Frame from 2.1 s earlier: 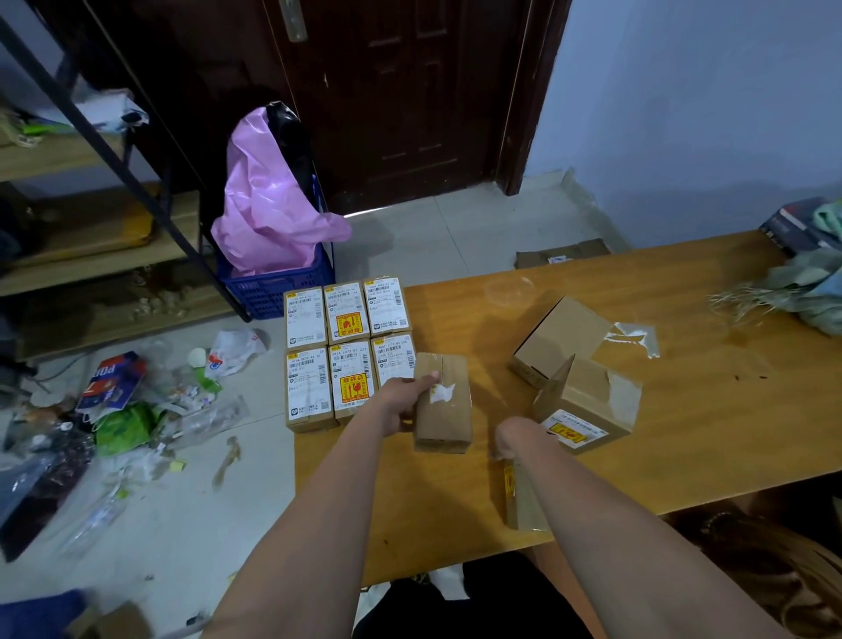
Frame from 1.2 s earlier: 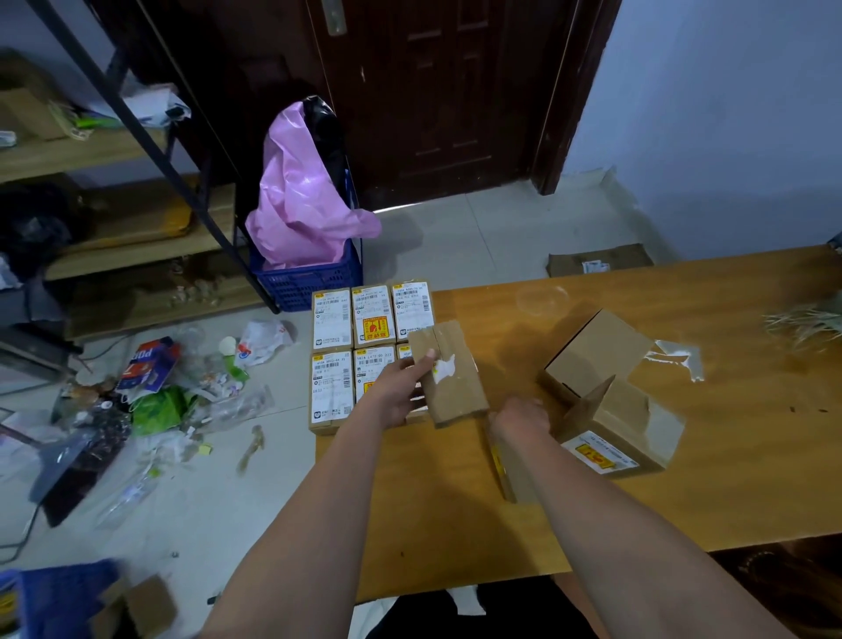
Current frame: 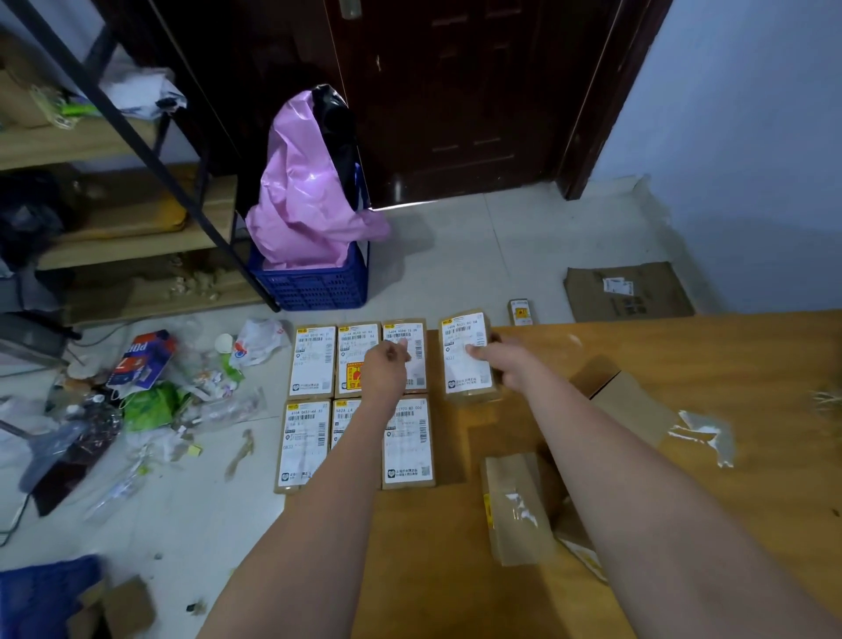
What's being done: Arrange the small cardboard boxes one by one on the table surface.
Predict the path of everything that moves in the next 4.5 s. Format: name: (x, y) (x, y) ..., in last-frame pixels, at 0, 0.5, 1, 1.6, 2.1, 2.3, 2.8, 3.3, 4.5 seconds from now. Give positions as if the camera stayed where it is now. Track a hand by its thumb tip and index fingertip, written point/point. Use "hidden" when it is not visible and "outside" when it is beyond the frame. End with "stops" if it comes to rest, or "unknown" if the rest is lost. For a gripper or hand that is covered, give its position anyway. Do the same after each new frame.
small cardboard box with white shipping label: (517, 507) (517, 507) (517, 507) (517, 507) (517, 507) (517, 507) (517, 507) (511, 509) (482, 449)
left hand: (399, 336)/(409, 358) (337, 361)/(298, 337) (336, 362)/(292, 353) (337, 362)/(292, 351) (362, 353)/(334, 335) (392, 362)/(372, 346) (456, 434)/(457, 444) (478, 470)/(470, 471) (488, 438)/(465, 435)
right hand: (465, 354)/(472, 346) (463, 351)/(470, 348) (454, 351)/(472, 343) (455, 352)/(462, 350) (469, 356)/(486, 342) (479, 370)/(499, 352) (500, 448)/(505, 445) (503, 485)/(530, 461) (497, 442)/(503, 436)

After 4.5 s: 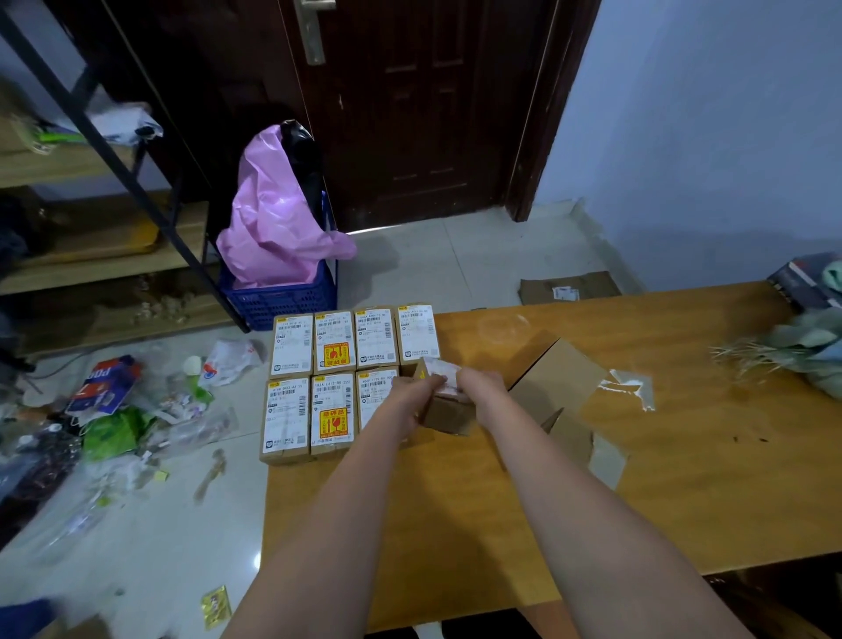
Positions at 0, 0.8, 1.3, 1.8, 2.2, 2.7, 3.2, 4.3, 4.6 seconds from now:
small cardboard box with white shipping label: (445, 395) (433, 387) (429, 397) (418, 414) (432, 405) stops
left hand: (448, 382)/(430, 388) (434, 393)/(414, 380) (411, 398)/(387, 366) (403, 381)/(391, 374) (313, 381)/(315, 382) (293, 401)/(257, 396) (295, 401)/(274, 407) (278, 364)/(253, 364) (284, 356)/(258, 350)
right hand: (456, 384)/(461, 383) (432, 387)/(440, 387) (434, 385)/(468, 345) (415, 409)/(421, 397) (428, 403)/(446, 402) (429, 397)/(442, 403) (430, 390)/(446, 396) (426, 344)/(446, 341) (416, 336)/(433, 329)

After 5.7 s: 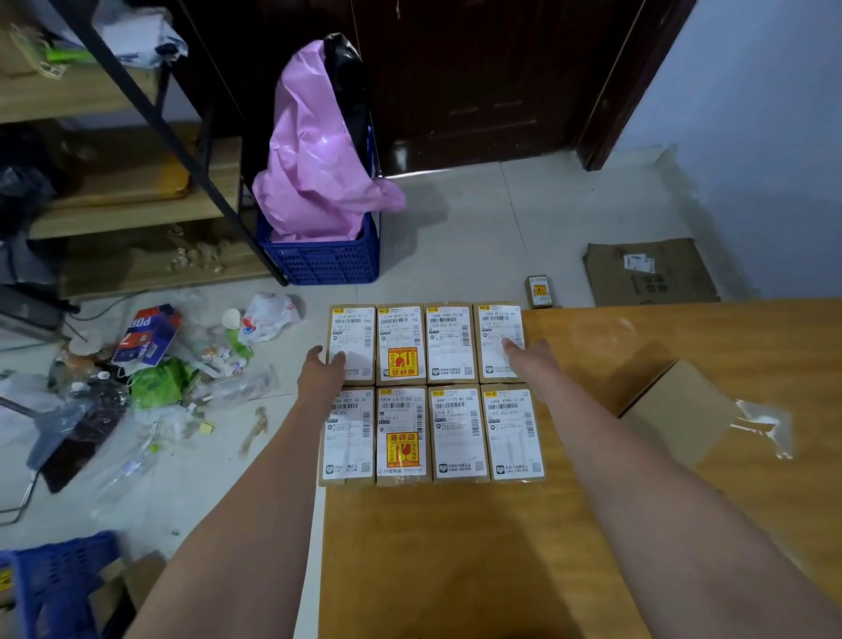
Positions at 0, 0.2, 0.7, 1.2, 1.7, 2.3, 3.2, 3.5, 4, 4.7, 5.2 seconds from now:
flat wide brown cardboard box with barcode label: (680, 412) (680, 412) (680, 412) (680, 412) (680, 412) (680, 412) (680, 412) (680, 412) (675, 422) (652, 383) (636, 341)
left hand: (339, 353)/(319, 347) (341, 371)/(325, 371) (339, 379)/(337, 384) (340, 374)/(325, 357) (341, 378)/(323, 364) (342, 403)/(317, 402) (560, 372)/(549, 354) (629, 383)/(608, 368) (632, 399)/(619, 395) (647, 382)/(618, 369) (602, 387)/(597, 341)
right hand: (504, 341)/(536, 344) (499, 367)/(530, 370) (511, 380)/(513, 374) (514, 362)/(518, 345) (509, 369)/(524, 350) (501, 411)/(530, 401) (705, 393)/(719, 372) (740, 406)/(762, 407) (722, 427)/(722, 435) (682, 401)/(686, 405) (685, 368)/(669, 345)

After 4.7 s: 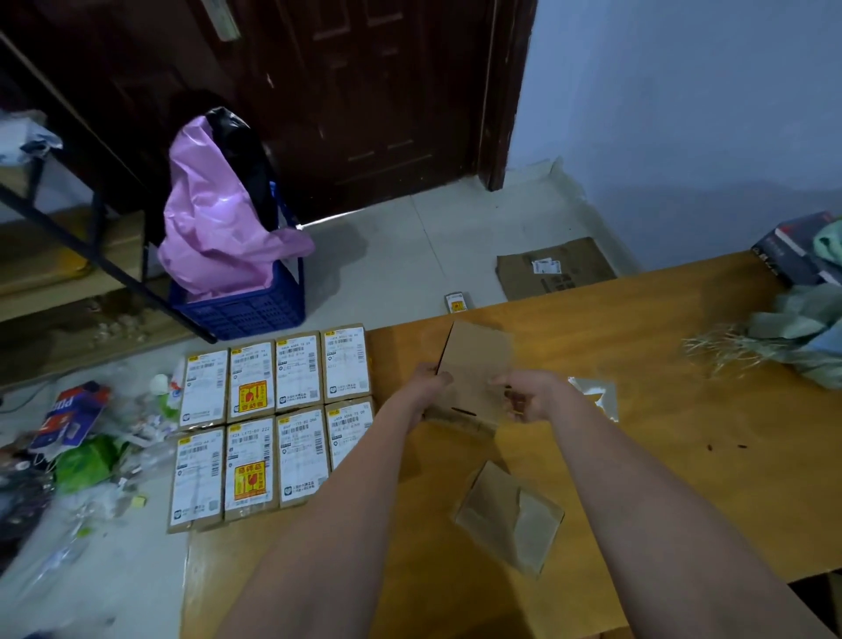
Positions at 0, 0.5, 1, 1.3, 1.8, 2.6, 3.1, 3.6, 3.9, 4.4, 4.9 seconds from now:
flat wide brown cardboard box with barcode label: (470, 375) (435, 341) (405, 372) (402, 373) (418, 378) (414, 373) (410, 373) stops
left hand: (451, 376)/(438, 368) (397, 386)/(394, 346) (348, 359)/(360, 351) (374, 374)/(361, 355) (370, 385)/(358, 360) (359, 403)/(344, 342) (359, 407)/(346, 343) (360, 403)/(345, 342) (264, 361)/(245, 339) (209, 403)/(184, 398) (196, 417)/(168, 423)
right hand: (484, 387)/(492, 390) (463, 358)/(459, 339) (415, 372)/(418, 359) (409, 375)/(416, 357) (419, 377)/(431, 369) (421, 368)/(437, 363) (420, 369)/(433, 363) (416, 368)/(428, 362) (411, 360)/(425, 351) (403, 365)/(413, 358) (409, 375)/(428, 362)

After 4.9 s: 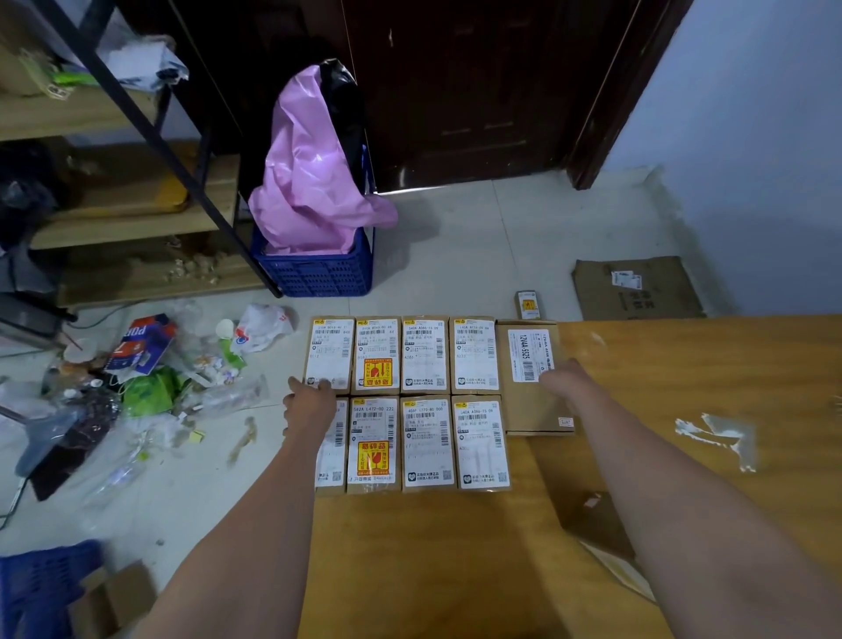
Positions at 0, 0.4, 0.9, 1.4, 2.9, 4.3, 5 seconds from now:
left hand: (321, 383)/(288, 382) (324, 389)/(306, 396) (312, 386)/(307, 398) (326, 354)/(312, 343) (330, 363)/(310, 353) (310, 454)/(308, 448) (307, 437)/(291, 433)
right hand: (542, 381)/(557, 370) (539, 385)/(541, 380) (549, 380)/(553, 377) (488, 347)/(489, 343) (491, 354)/(492, 351) (479, 466)/(499, 465) (489, 453)/(500, 447)

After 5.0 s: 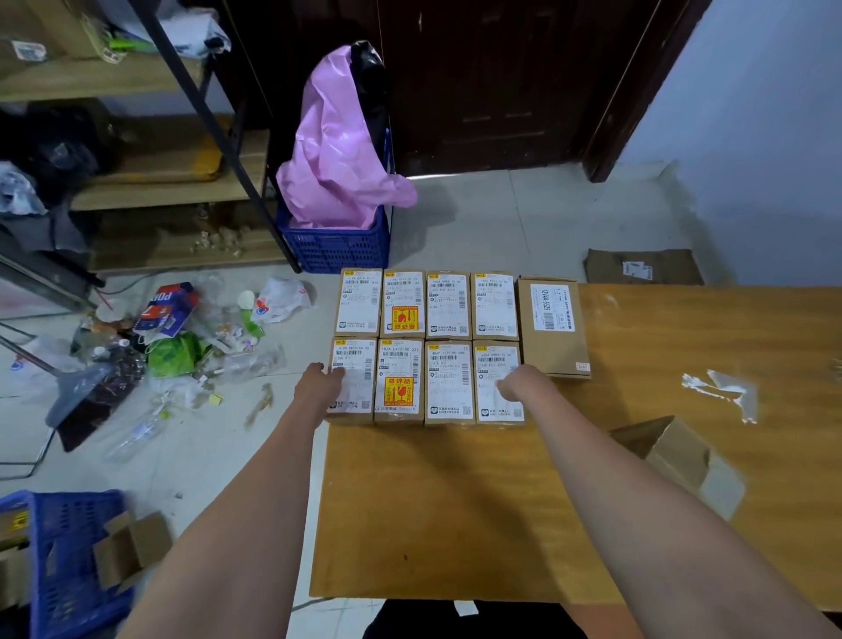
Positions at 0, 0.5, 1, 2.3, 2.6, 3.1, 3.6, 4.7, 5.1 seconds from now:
left hand: (340, 368)/(323, 368) (347, 325)/(323, 319) (351, 325)/(336, 321) (357, 322)/(344, 319) (350, 328)/(331, 327) (341, 348)/(331, 362) (343, 361)/(345, 376) (346, 319)/(323, 305) (356, 318)/(333, 302)
right hand: (507, 388)/(517, 386) (568, 332)/(594, 316) (561, 332)/(582, 318) (555, 330)/(569, 319) (554, 321)/(589, 308) (524, 353)/(523, 353) (524, 354)/(522, 350) (517, 318)/(521, 307) (516, 311)/(515, 297)

